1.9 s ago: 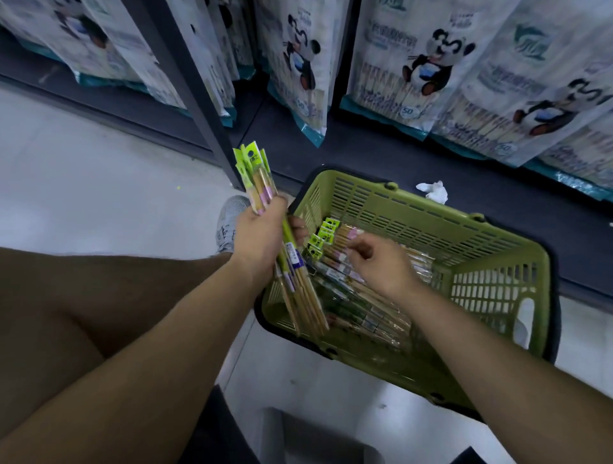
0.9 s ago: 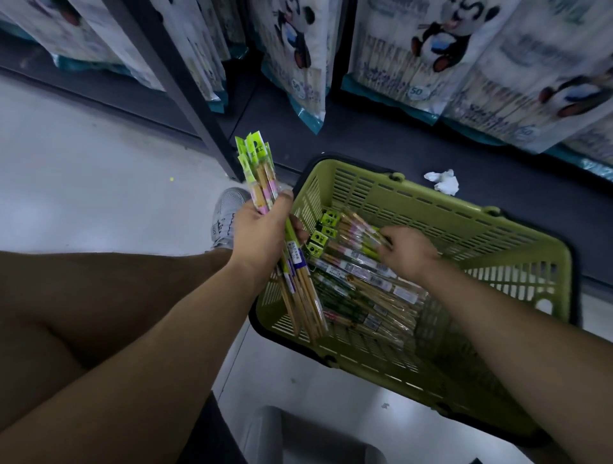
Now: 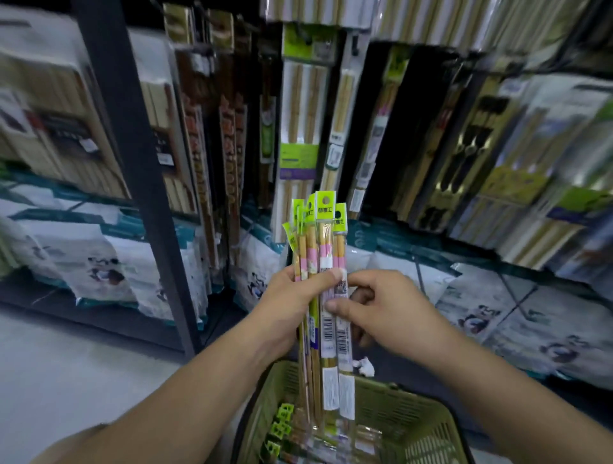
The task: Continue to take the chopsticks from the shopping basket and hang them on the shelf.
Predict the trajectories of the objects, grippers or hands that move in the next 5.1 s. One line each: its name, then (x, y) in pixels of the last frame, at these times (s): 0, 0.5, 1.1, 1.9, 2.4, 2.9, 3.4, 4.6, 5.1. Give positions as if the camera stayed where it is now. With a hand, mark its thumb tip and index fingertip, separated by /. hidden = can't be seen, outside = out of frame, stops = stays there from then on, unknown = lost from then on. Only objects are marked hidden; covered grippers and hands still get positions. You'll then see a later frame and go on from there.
bundle of green-tagged chopstick packs: (318, 311) (318, 260) (312, 250) (316, 250) (306, 250) (306, 254) (318, 259) (315, 266) (321, 268)
green-tagged chopstick pack: (344, 311) (346, 262) (385, 165) (376, 130) hidden hidden hidden hidden hidden
green-tagged chopstick pack: (328, 306) (329, 259) (322, 244) (331, 245) (382, 167) (380, 179) (381, 122) hidden hidden
green-tagged chopstick pack: hidden hidden hidden hidden hidden hidden (322, 258) (383, 187) (379, 134)
left hand: (338, 273)/(340, 271) (341, 230)/(342, 222) (333, 213)/(325, 216) (349, 218)/(335, 219) (335, 216)/(330, 217) (332, 222)/(325, 224) (345, 226)/(340, 230) (331, 233)/(341, 220) (345, 238)/(338, 235)
right hand: (324, 302)/(330, 298) (345, 189)/(344, 199) (419, 65)/(400, 96) (354, 146)/(350, 163) (417, 66)/(400, 102) (413, 76)/(405, 113) (335, 170)/(342, 181) (414, 75)/(404, 110) (329, 194)/(330, 208)

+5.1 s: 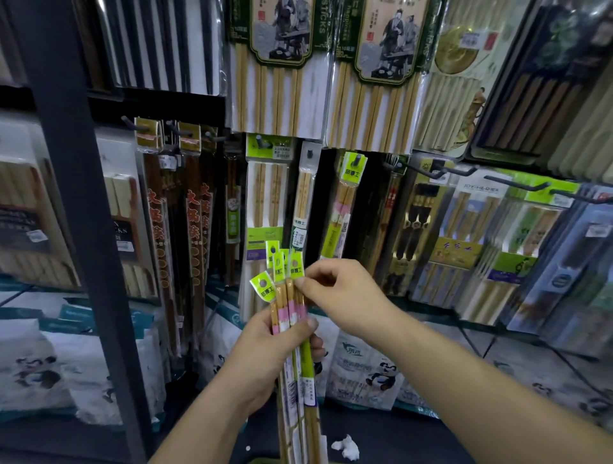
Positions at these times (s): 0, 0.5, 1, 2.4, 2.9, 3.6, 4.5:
bundle of green-tagged chopstick packs: (294, 354) (279, 349) (283, 351) (284, 354) (287, 354) (289, 359) (279, 356)
green-tagged chopstick pack: (306, 356) (345, 267) (344, 266) (333, 248) hidden hidden hidden
green-tagged chopstick pack: hidden hidden hidden (349, 264) (337, 233) (337, 233) hidden
green-tagged chopstick pack: hidden hidden hidden hidden hidden (316, 342) (343, 249)
left hand: (316, 320)/(309, 315) (292, 306)/(299, 300) (296, 313)/(298, 291) (296, 303)/(298, 318) (293, 310)/(305, 306) (299, 308)/(307, 308) (289, 301)/(302, 299)
right hand: (297, 277)/(299, 290) (362, 183)/(348, 203) (365, 175)/(354, 202) (365, 168)/(355, 194) (351, 197)/(361, 228) (312, 263)/(314, 278) (360, 189)/(363, 214)

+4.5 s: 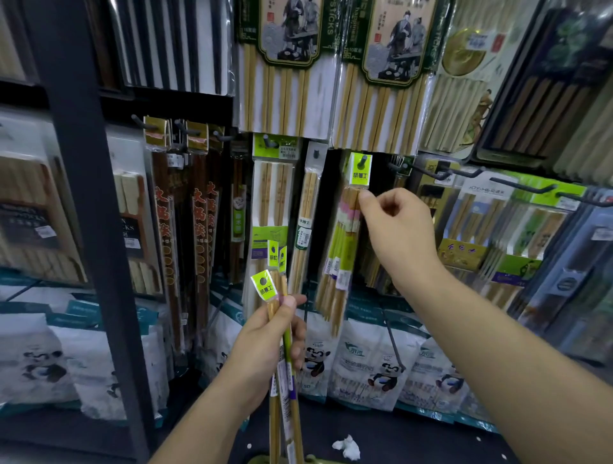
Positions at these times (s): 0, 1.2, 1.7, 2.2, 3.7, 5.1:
bundle of green-tagged chopstick packs: (283, 354) (278, 356) (282, 357) (294, 350) (280, 333) (351, 243)
green-tagged chopstick pack: (348, 249) (334, 253) hidden hidden hidden hidden
green-tagged chopstick pack: hidden (348, 262) (346, 257) (344, 230) hidden hidden
green-tagged chopstick pack: hidden hidden hidden (302, 355) (344, 241) hidden
left hand: (293, 299)/(306, 298) (297, 307)/(291, 317) (292, 306)/(303, 314) (313, 312)/(315, 298) (302, 309)/(303, 299) (341, 243)/(331, 221)
right hand: (366, 190)/(368, 214) (369, 170)/(364, 203) (369, 183)/(360, 212) (308, 257)/(313, 279) (373, 174)/(367, 198) (357, 206)/(365, 207)

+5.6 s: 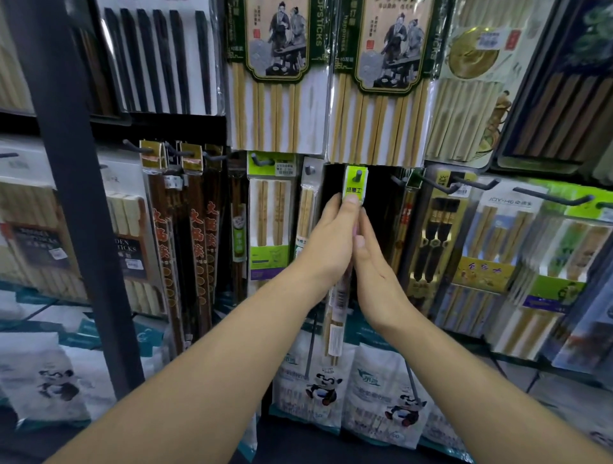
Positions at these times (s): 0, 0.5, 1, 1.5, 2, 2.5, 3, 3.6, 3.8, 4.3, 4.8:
bundle of green-tagged chopstick packs: (341, 268) (342, 245) (342, 235) stops
left hand: (351, 196)/(340, 191) (352, 197)/(345, 194) (351, 292)/(342, 268) outside outside outside outside outside outside outside outside
right hand: (354, 232)/(359, 204) (357, 219)/(355, 201) (387, 285)/(379, 270) outside outside outside outside outside outside outside outside

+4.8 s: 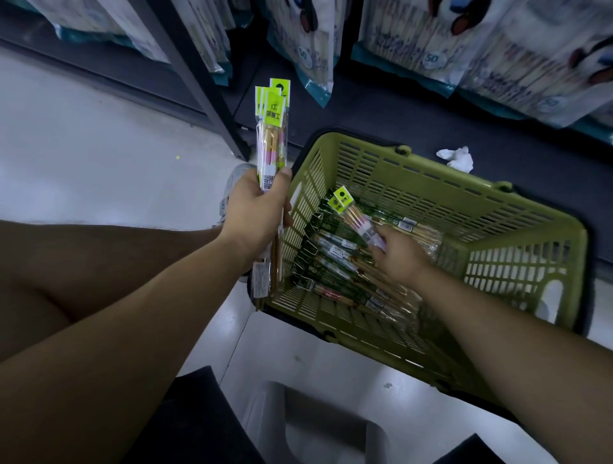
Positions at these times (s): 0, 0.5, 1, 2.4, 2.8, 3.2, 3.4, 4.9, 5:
second bundle of green-tagged chopstick packs: (269, 191) (340, 200) (498, 76) hidden hidden hidden hidden hidden hidden
green-tagged chopstick pack: (378, 247) (420, 216) hidden hidden hidden hidden hidden hidden hidden
left hand: (285, 166)/(282, 181) (384, 146)/(379, 158) unknown
right hand: (372, 244)/(375, 237) (402, 168)/(389, 171) unknown

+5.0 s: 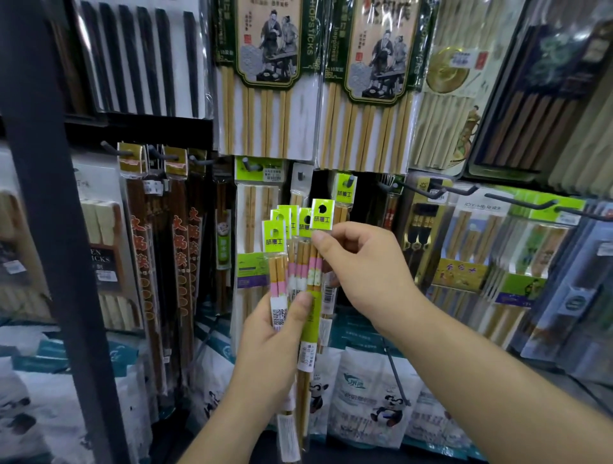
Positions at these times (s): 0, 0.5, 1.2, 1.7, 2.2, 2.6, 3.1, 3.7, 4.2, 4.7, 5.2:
second bundle of green-tagged chopstick packs: (286, 330) (277, 328) (281, 330) (283, 330) (277, 329) (279, 330) (281, 336) (278, 336) (288, 342) (277, 345) (291, 330)
green-tagged chopstick pack: (311, 311) (336, 286) (333, 259) hidden hidden hidden hidden hidden hidden hidden hidden
green-tagged chopstick pack: hidden (288, 312) (295, 312) (325, 279) (340, 285) (328, 254) hidden hidden hidden hidden hidden
green-tagged chopstick pack: hidden hidden hidden hidden hidden (287, 316) (323, 284) (339, 276) (330, 263) hidden hidden
green-tagged chopstick pack: hidden hidden hidden hidden hidden hidden hidden (285, 326) (303, 318) (337, 293) (340, 268)
left hand: (310, 291)/(312, 278) (290, 294)/(300, 292) (296, 293)/(305, 295) (300, 291)/(314, 285) (294, 291)/(305, 281) (294, 288)/(288, 285) (294, 289)/(307, 294) (290, 303)/(293, 313) (301, 294)/(316, 293) (293, 298)/(305, 310) (288, 299)/(318, 287)
right hand: (314, 230)/(310, 247) (353, 190)/(345, 222) (353, 203)/(353, 232) (347, 204)/(339, 219) (360, 190)/(354, 219) (348, 216)/(346, 233) (346, 203)/(333, 231) (353, 200)/(343, 232) (316, 231)/(312, 256) (358, 193)/(350, 221) (341, 218)/(339, 241)

